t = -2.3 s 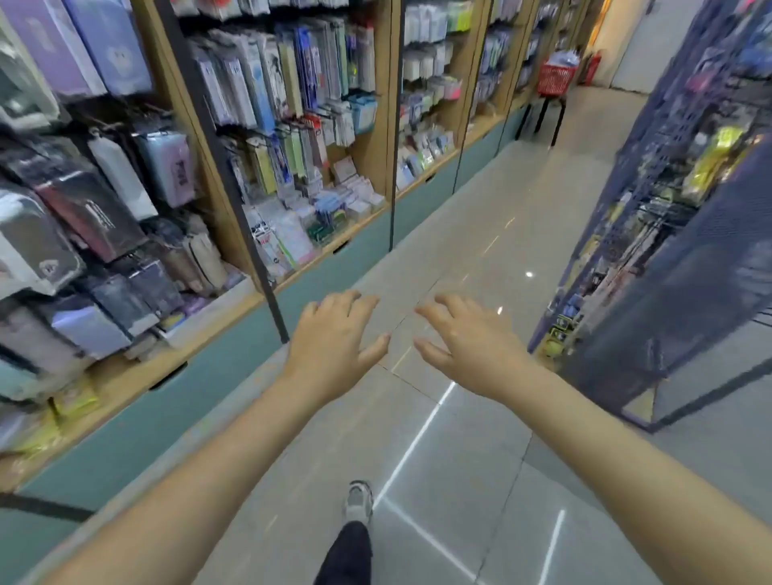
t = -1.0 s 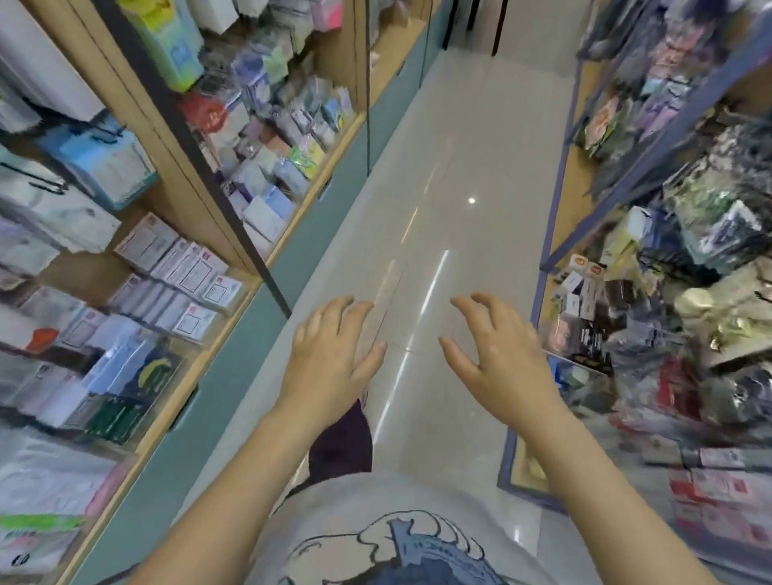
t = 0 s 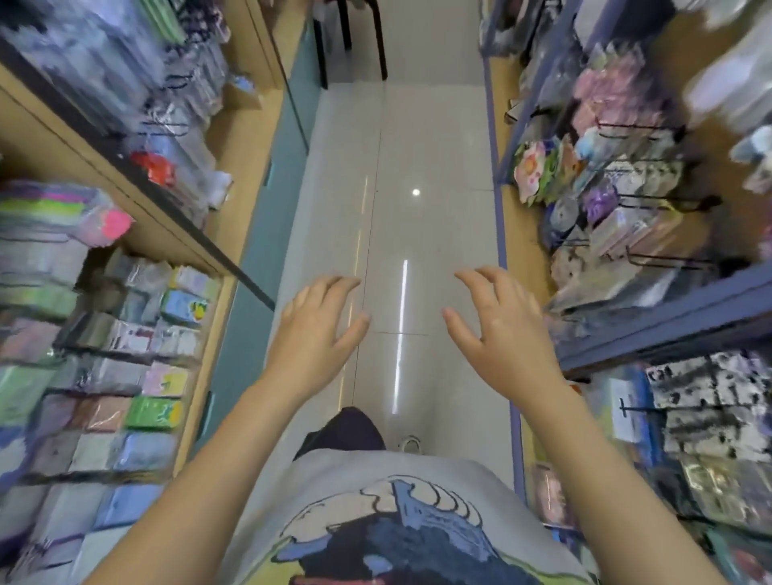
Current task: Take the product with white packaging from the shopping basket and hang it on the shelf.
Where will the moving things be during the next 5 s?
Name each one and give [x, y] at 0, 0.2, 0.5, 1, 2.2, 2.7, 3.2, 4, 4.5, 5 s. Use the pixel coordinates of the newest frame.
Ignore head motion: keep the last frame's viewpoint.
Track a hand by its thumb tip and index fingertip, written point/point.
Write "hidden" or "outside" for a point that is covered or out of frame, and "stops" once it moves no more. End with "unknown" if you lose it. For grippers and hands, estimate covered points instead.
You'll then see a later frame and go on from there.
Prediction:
left hand: [366, 312]/[354, 281] [385, 217]/[373, 201] [410, 78]/[402, 87] outside outside outside outside outside outside outside
right hand: [452, 308]/[463, 279] [451, 208]/[461, 190] [464, 83]/[472, 68] outside outside outside outside outside outside outside

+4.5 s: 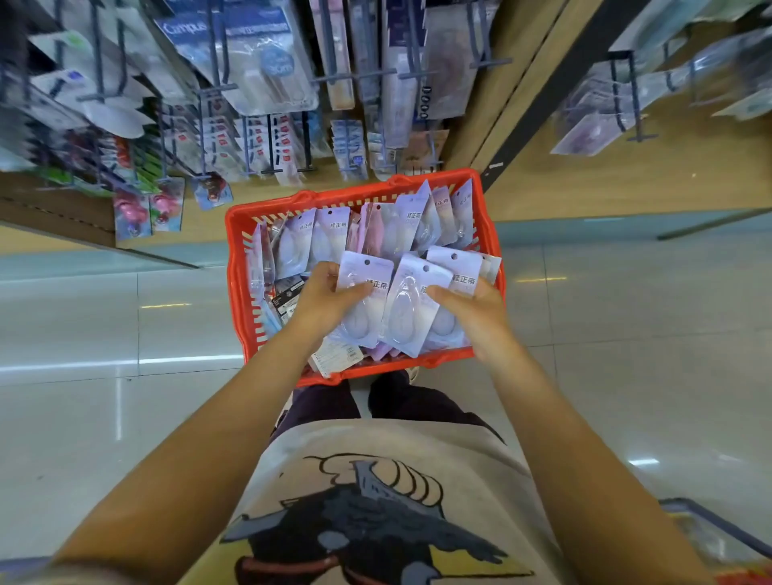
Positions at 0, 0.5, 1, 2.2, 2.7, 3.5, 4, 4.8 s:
lavender correction tape pack: hidden hidden hidden hidden hidden [402, 310] [369, 290] [334, 259]
lavender correction tape pack: hidden hidden hidden [477, 326] [381, 321] [327, 319] hidden hidden
lavender correction tape pack: [451, 293] [459, 293] [427, 303] [394, 302] [353, 301] hidden hidden hidden
lavender correction tape pack: [413, 305] [412, 306] [358, 301] hidden hidden hidden hidden hidden
lavender correction tape pack: [359, 299] [380, 295] hidden hidden hidden hidden hidden hidden
left hand: [372, 282]/[351, 275] [414, 288]/[392, 269] [372, 296]/[373, 286] [411, 309]/[397, 275] [394, 331]/[370, 287] [337, 321]/[323, 294] [372, 292]/[348, 250] [339, 261]/[322, 238]
right hand: [426, 290]/[434, 271] [441, 290]/[438, 262] [433, 292]/[426, 282] [493, 301]/[495, 296] [380, 265]/[391, 266] [413, 313]/[418, 322] [386, 278]/[384, 280] [375, 236]/[410, 225]

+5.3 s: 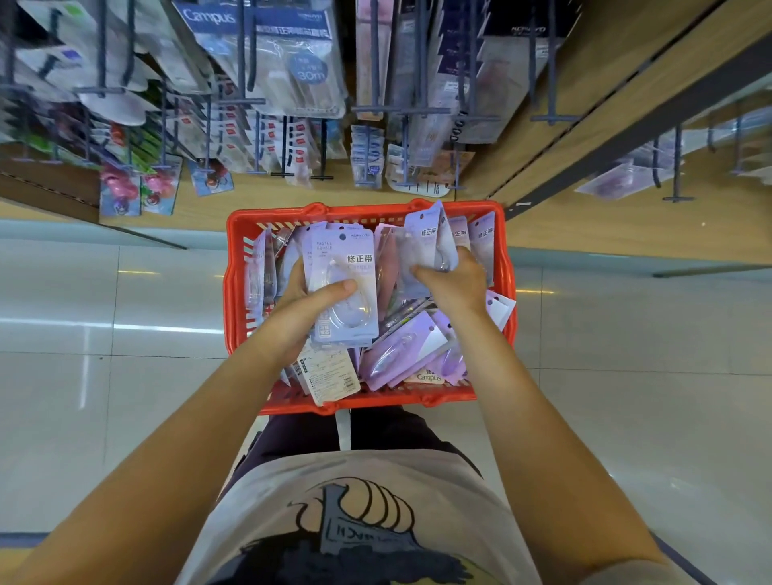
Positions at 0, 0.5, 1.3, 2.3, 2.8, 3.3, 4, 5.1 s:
lavender correction tape pack: [421, 251] [445, 275] hidden hidden hidden hidden hidden hidden
lavender correction tape pack: [444, 245] [487, 258] hidden hidden hidden hidden hidden hidden
left hand: [353, 289]/[338, 256] [384, 306]/[347, 231] unknown
right hand: [415, 265]/[436, 259] [441, 319]/[448, 264] unknown

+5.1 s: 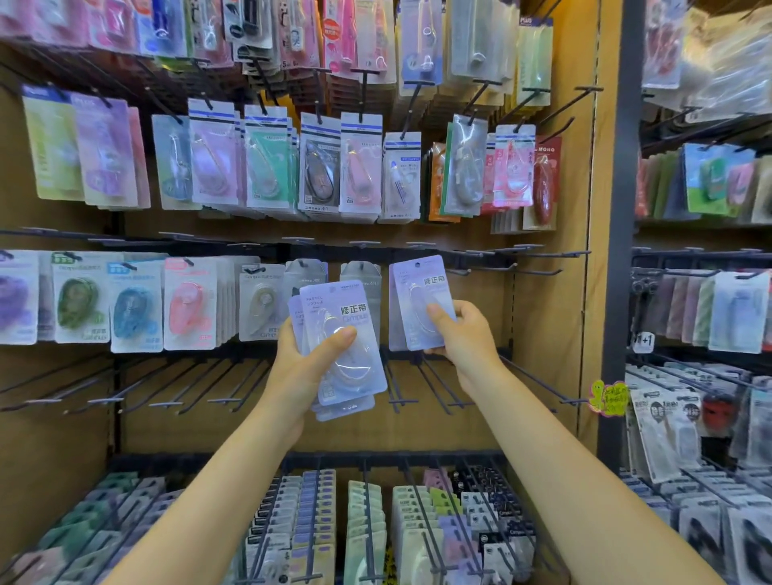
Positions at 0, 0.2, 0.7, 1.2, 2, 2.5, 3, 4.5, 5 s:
lavender correction tape pack: [425, 303] [419, 300] [415, 301] [416, 302] [408, 303] [408, 303] hidden hidden hidden
lavender correction tape pack: [344, 341] [344, 343] [342, 346] [349, 343] [385, 335] [424, 307] [417, 308] hidden hidden
lavender correction tape pack: hidden hidden hidden hidden [355, 368] [351, 345] [350, 340] [415, 306] [414, 308]
left hand: [354, 332]/[331, 314] [352, 334]/[338, 314] [357, 334]/[324, 311] [355, 334]/[338, 310] [389, 330]/[381, 320] [363, 329]/[341, 307] [365, 325]/[341, 303] [354, 324]/[333, 306] [357, 325]/[334, 305]
right hand: [430, 300]/[434, 303] [425, 298]/[446, 278] [428, 300]/[432, 285] [426, 298]/[430, 287] [392, 332]/[397, 337] [432, 309]/[440, 305] [419, 307]/[440, 302] [421, 305]/[423, 309] [423, 311]/[449, 311]

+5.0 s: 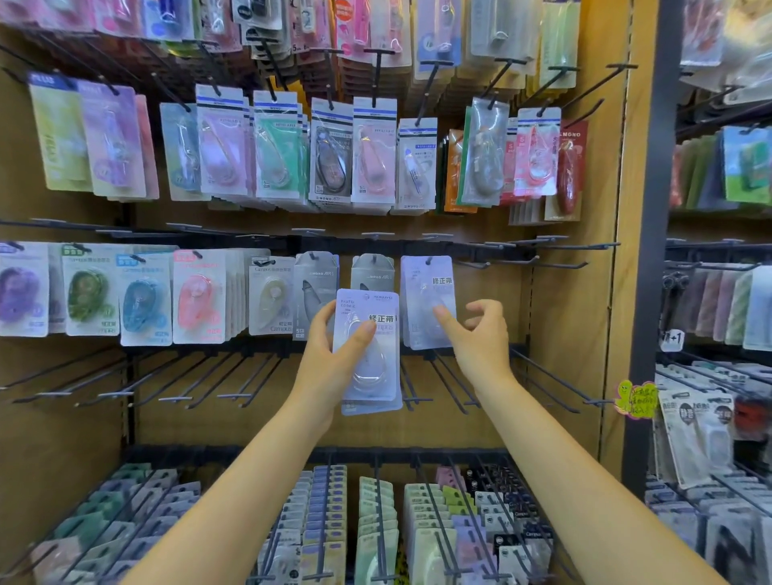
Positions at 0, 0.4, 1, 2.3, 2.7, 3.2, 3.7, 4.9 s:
lavender correction tape pack: [367, 345] [387, 344] [423, 309] [431, 301] [422, 302] [417, 298] [431, 272] hidden
lavender correction tape pack: hidden [351, 328] [362, 337] [363, 342] [360, 341] [360, 342] [406, 321] [436, 272]
lavender correction tape pack: hidden hidden [381, 383] [382, 388] [382, 386] [382, 387] [406, 373] [410, 317]
left hand: [369, 320]/[346, 298] [396, 329]/[370, 313] [370, 329]/[364, 321] [364, 333]/[361, 327] [362, 331]/[360, 325] [363, 334]/[359, 327] [412, 316]/[400, 310] [411, 312]/[397, 303]
right hand: [439, 305]/[466, 305] [387, 346]/[398, 351] [434, 308]/[432, 307] [439, 296]/[444, 276] [422, 299]/[431, 276] [420, 299]/[426, 276] [420, 322]/[417, 327] [429, 315]/[431, 316]

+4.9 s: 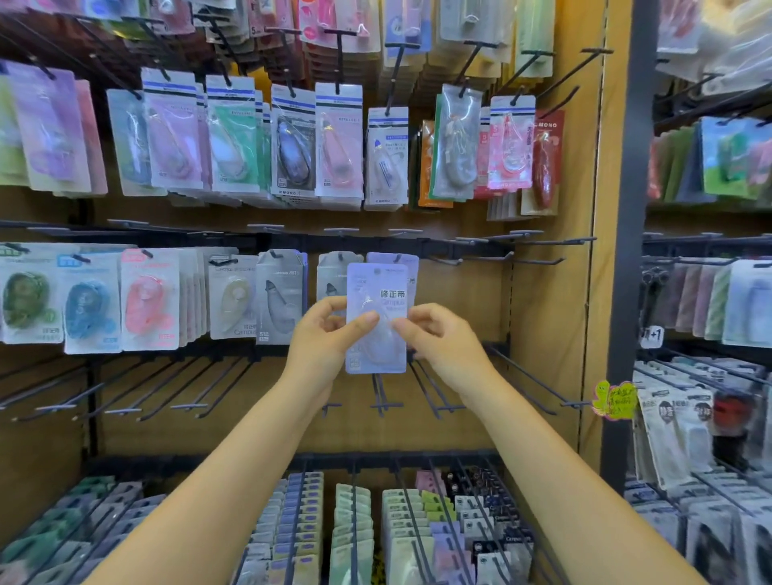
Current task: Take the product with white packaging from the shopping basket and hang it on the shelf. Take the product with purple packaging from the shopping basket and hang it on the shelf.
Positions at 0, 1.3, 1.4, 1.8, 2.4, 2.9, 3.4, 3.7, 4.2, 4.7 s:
lavender correction tape pack: [376, 318] [394, 300] [392, 299] [392, 298] hidden hidden hidden hidden hidden hidden
left hand: [376, 313]/[363, 303] [388, 301]/[373, 259] [387, 298]/[374, 256] [388, 308]/[373, 270] outside outside outside outside outside outside
right hand: [396, 316]/[399, 317] [399, 309]/[409, 268] [396, 307]/[407, 266] [404, 320]/[415, 281] outside outside outside outside outside outside

